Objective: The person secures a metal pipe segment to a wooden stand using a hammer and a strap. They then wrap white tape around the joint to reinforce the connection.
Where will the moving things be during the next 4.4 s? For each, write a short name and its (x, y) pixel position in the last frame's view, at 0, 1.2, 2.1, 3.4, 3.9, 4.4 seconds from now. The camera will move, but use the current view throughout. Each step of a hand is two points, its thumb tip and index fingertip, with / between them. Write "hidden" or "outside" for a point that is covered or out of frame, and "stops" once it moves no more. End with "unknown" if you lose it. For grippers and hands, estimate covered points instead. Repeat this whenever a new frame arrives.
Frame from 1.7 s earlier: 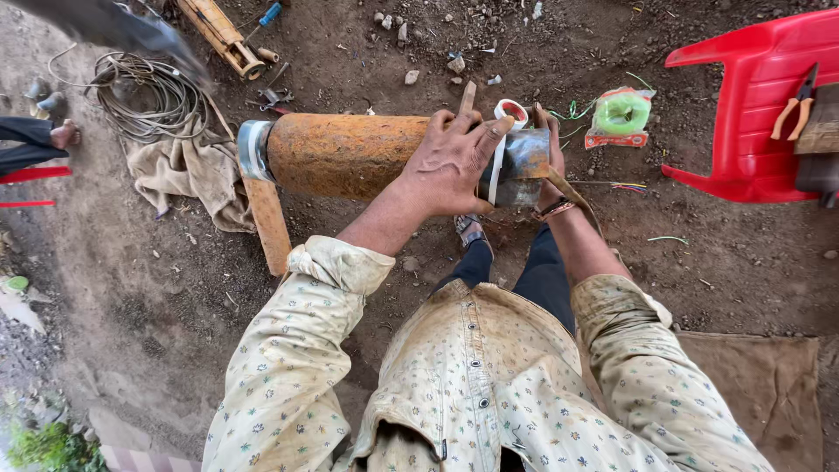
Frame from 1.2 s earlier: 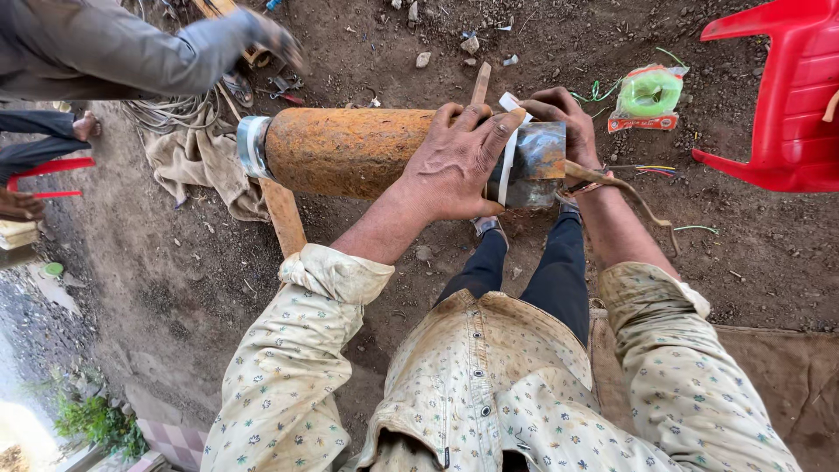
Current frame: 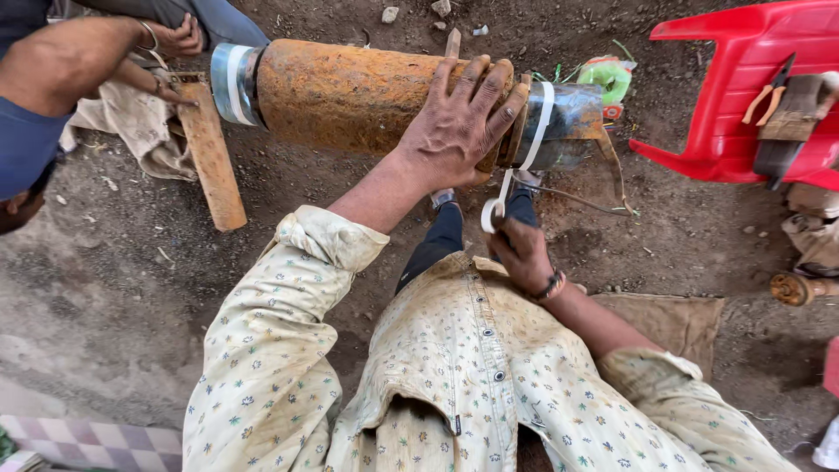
roll of white tape: (493, 215) (523, 48) (514, 62) (504, 215) (584, 15) hidden
left hand: (490, 176)/(522, 83) (493, 162)/(525, 75) (484, 180)/(504, 78) (519, 167)/(537, 63) (546, 53)/(536, 35) (528, 168)/(549, 63)
right hand: (490, 232)/(489, 226) (520, 51)/(528, 51) (523, 59)/(513, 45) (503, 237)/(506, 223) (551, 42)/(556, 37) (513, 50)/(525, 50)

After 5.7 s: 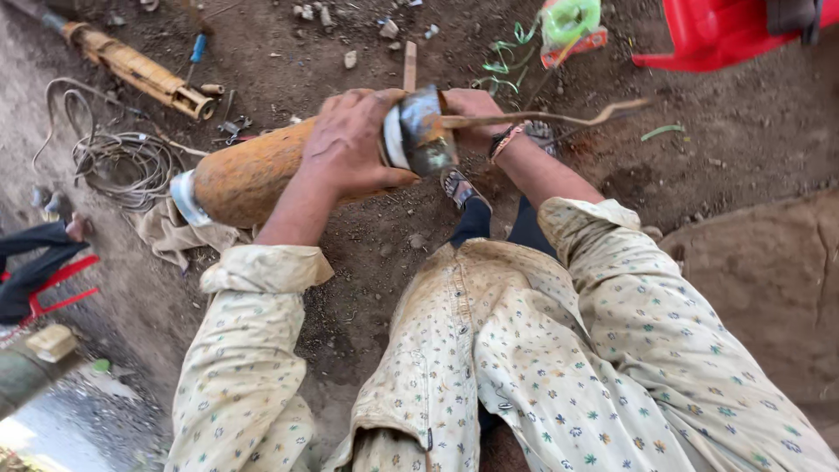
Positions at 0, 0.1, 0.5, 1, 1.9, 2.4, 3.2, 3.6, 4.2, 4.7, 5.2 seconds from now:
rusty metal pipe segment: (312, 161) (318, 161) (310, 164) (319, 159) (308, 162) (330, 150) (340, 151) (321, 155) (318, 160) (324, 154) (317, 158)
roll of white tape: hidden hidden (468, 201) (463, 122) (440, 101) (430, 92) (449, 169) (457, 199) (443, 156) (431, 48) (418, 57)
left hand: (411, 184)/(398, 89) (409, 181)/(404, 90) (425, 176)/(438, 120) (448, 160)/(462, 124) (435, 184)/(423, 79) (414, 195)/(413, 89) (417, 192)/(417, 91) (423, 191)/(421, 88) (455, 170)/(444, 81) (460, 157)/(446, 99) (452, 167)/(427, 66)
right hand: (419, 118)/(410, 103) (431, 132)/(425, 122) (467, 222)/(469, 207) (463, 157)/(454, 142) (411, 65)/(422, 68) (466, 114)/(455, 94) (421, 127)/(424, 116) (457, 221)/(454, 203) (445, 187)/(447, 172) (421, 64)/(428, 51) (404, 58)/(414, 63)

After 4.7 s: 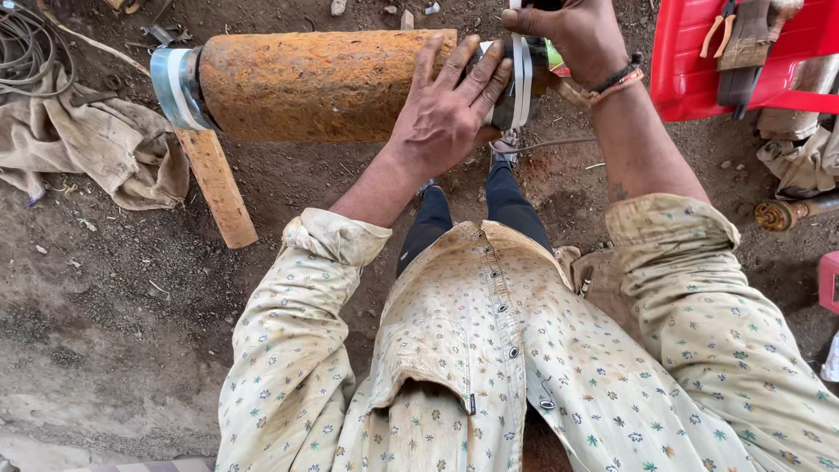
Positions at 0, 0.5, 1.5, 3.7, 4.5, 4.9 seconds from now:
roll of white tape: (516, 5) (491, 12) (482, 30) (501, 23) (473, 40) (477, 148)
left hand: (494, 130)/(509, 65) (483, 138)/(508, 23) (454, 150)/(487, 37) (483, 137)/(504, 29) (460, 147)/(480, 45) (469, 145)/(483, 71)
right hand: (502, 19)/(509, 8) (480, 7)/(481, 18) (471, 63)/(473, 28) (579, 51)/(576, 63) (465, 71)/(468, 44) (471, 167)/(476, 146)

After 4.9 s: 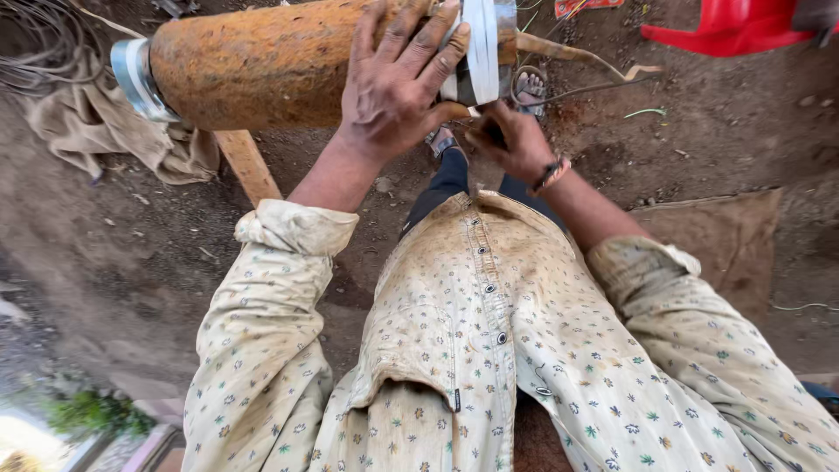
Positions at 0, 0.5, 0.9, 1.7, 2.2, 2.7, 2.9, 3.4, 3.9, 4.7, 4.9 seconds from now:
roll of white tape: (476, 114) (486, 141) hidden hidden outside outside (462, 36) (471, 115) (485, 117) (491, 91) (494, 84)
left hand: (457, 115)/(461, 32) (483, 99)/(488, 35) (485, 85)/(489, 64) (486, 117)/outside (469, 116)/outside (435, 134)/outside (437, 131)/outside (463, 113)/(473, 46) (461, 88)/(480, 55) (478, 102)/(483, 60) (483, 96)/(487, 59)
right hand: (470, 136)/(475, 111) (491, 171)/(491, 156) outside outside (514, 72)/(508, 76) outside (448, 30)/(441, 5) (470, 110)/(462, 106) (484, 112)/(475, 110) (479, 107)/(500, 107) (478, 103)/(494, 99)

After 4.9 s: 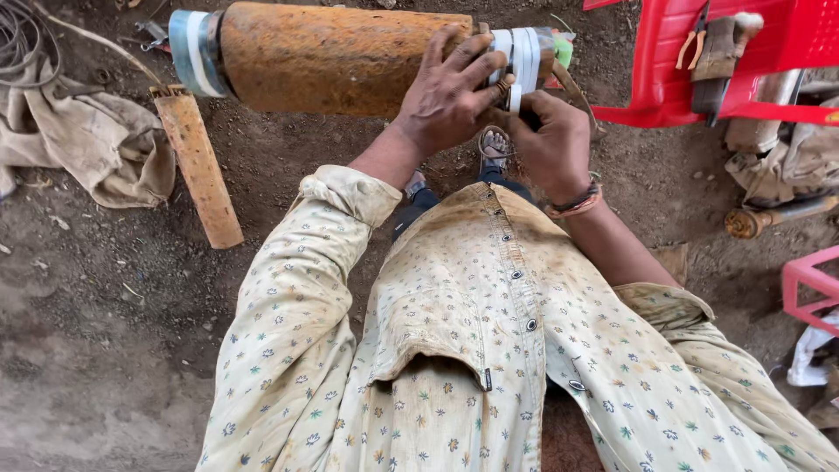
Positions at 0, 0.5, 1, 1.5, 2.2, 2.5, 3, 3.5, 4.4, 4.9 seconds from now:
rusty metal pipe segment: (363, 60) (361, 60) (359, 66) (367, 63) (367, 61) (373, 40) (392, 42) (396, 44) (336, 47) (344, 56)
roll of white tape: (515, 100) outside outside outside (622, 90) (617, 142) outside outside outside outside
left hand: (501, 112)/(508, 81) (505, 114)/(510, 84) (505, 134)/(510, 48) (503, 96)/(539, 13) (526, 113)/(536, 47) (516, 88)/outside (467, 98)/(427, 69) (225, 70)/(228, 45) (227, 69)/(241, 37) unknown
right hand: (501, 114)/(513, 113) (508, 1)/outside outside outside (595, 97)/(601, 85) (591, 143)/(599, 141) outside outside outside (315, 3)/outside

